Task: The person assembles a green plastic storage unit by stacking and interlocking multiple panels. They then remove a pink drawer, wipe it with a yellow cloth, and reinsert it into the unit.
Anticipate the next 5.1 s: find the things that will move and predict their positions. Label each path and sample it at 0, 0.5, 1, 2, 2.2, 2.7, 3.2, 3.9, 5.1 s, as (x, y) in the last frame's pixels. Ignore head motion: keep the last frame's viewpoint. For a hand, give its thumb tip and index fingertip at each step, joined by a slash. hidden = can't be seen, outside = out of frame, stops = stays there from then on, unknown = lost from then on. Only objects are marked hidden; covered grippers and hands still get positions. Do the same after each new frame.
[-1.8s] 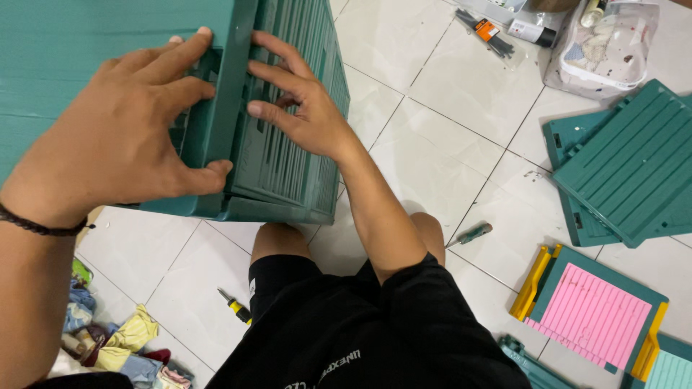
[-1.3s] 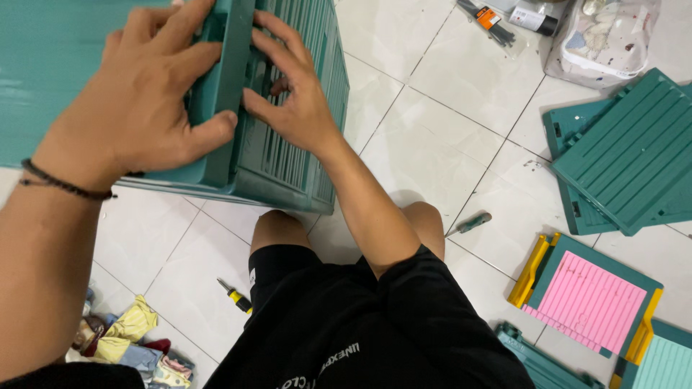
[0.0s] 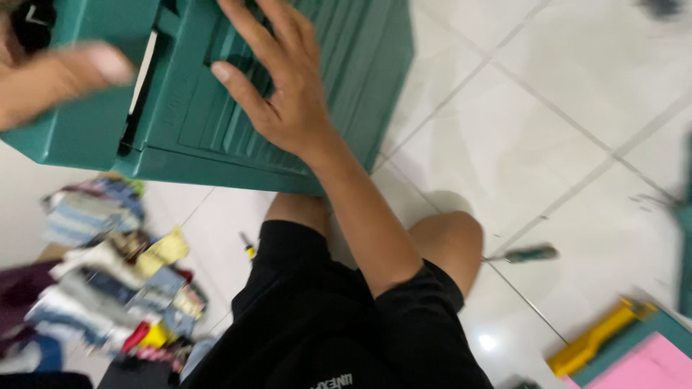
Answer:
green plastic storage unit: (216, 81) (168, 111) (197, 118) outside (9, 155) (130, 168) (115, 128) (131, 138) (119, 136)
left hand: (126, 84)/(106, 22) outside unknown
right hand: (216, 67)/(225, 10) (126, 120)/(101, 44) (185, 117)/(192, 46) (213, 187)/(123, 134) (207, 207)/(134, 175) (231, 240)/(205, 216) (209, 249)/(191, 237) (198, 243)/(169, 257) (244, 227)/(217, 224)

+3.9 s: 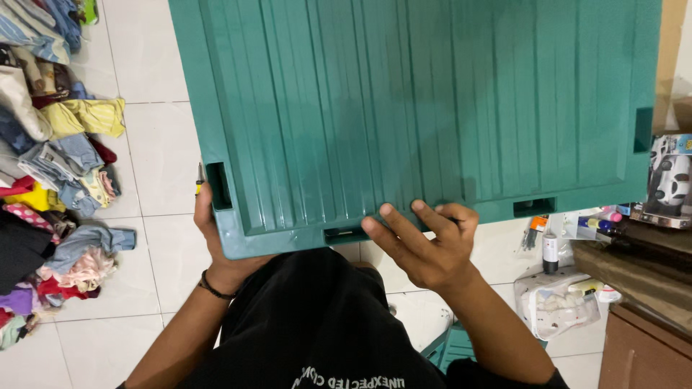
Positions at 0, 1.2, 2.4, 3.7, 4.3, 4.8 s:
green plastic storage unit: (416, 108) (412, 99) (347, 107) (275, 95) (277, 102) (289, 96)
left hand: (297, 238)/(214, 190) (337, 225)/(341, 205) (442, 221)/(472, 194) (322, 292)/(352, 227) (377, 274)/(403, 211) (366, 270)/(394, 206)
right hand: (393, 223)/(370, 219) (400, 221)/(405, 216) (496, 209)/(521, 198) (365, 264)/(410, 229) (381, 216)/(414, 175) (398, 219)/(437, 186)

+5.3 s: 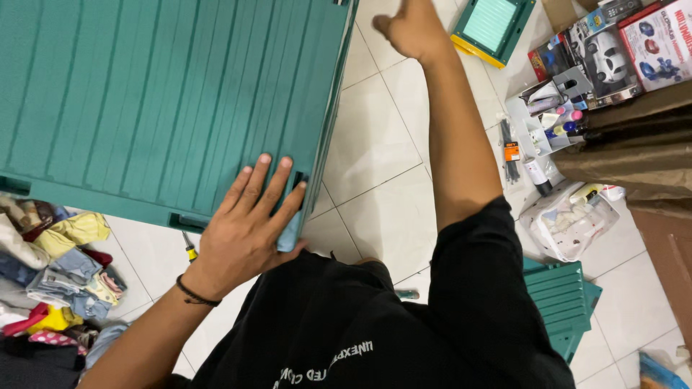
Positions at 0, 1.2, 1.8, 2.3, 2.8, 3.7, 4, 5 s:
green plastic storage unit: (168, 103) (160, 110) (156, 107) (145, 127) (170, 122) (168, 127) (174, 139) (187, 106)
left hand: (304, 240)/(301, 184) (220, 262)/(211, 229) (236, 236)/(215, 181) (237, 220)/(225, 184) (236, 233)/(217, 211) (257, 239)/(218, 197) (305, 160)/(285, 113) (282, 191)/(261, 142)
right hand: (376, 34)/(387, 2) (334, 60)/outside (331, 71)/(320, 13) (326, 74)/(311, 39) (265, 165)/(246, 141) (286, 168)/(273, 144) (339, 90)/(329, 39) (303, 131)/(289, 90)

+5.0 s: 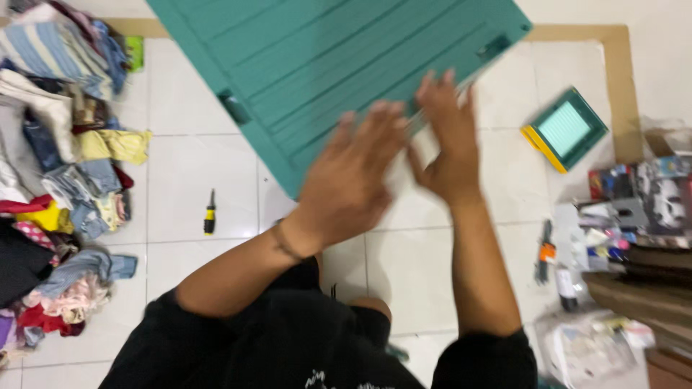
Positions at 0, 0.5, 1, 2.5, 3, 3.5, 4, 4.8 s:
green plastic storage unit: (330, 65) (325, 82) (298, 85) (381, 93) (373, 98) (365, 106) (388, 117) (432, 155)
left hand: (373, 176)/(388, 118) (248, 75)/(252, 30) unknown
right hand: (409, 132)/(421, 87) (295, 133)/(300, 98) (292, 116)/(291, 87) (340, 115)/(354, 82) (287, 159)/(315, 122) (325, 185)/(347, 176) (387, 214)/(428, 206) (428, 203)/(480, 191)

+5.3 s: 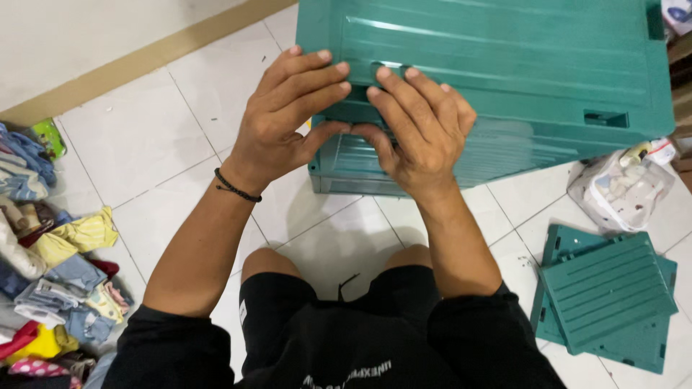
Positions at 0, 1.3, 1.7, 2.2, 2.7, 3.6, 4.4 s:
green plastic storage unit: (476, 81) (409, 102) (360, 83) (354, 74) (344, 99) stops
right hand: (350, 122)/(371, 90) (508, 171)/(565, 150) (528, 98)/(576, 61) (396, 69)/(446, 17) (479, 167)/(497, 148) (451, 304)/(458, 299) (496, 376)/(495, 381)

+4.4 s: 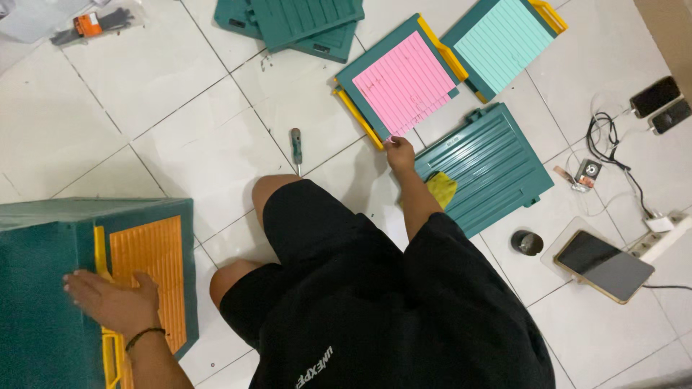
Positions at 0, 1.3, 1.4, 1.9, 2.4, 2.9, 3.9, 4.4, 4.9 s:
pink and green door panel with yellow handle: (403, 81) (417, 65) (418, 61) (412, 71) (249, 107) outside outside outside outside
left hand: (135, 270)/(74, 276) (149, 262)/(86, 267) (152, 262)/(86, 268) (143, 265)/(74, 273) (160, 293)/(127, 284) outside outside outside outside
right hand: (380, 134)/(389, 129) (392, 105)/(411, 125) (393, 102)/(408, 119) (413, 118)/(411, 114) (321, 175)/(312, 161) (178, 308)/(159, 296) outside outside outside

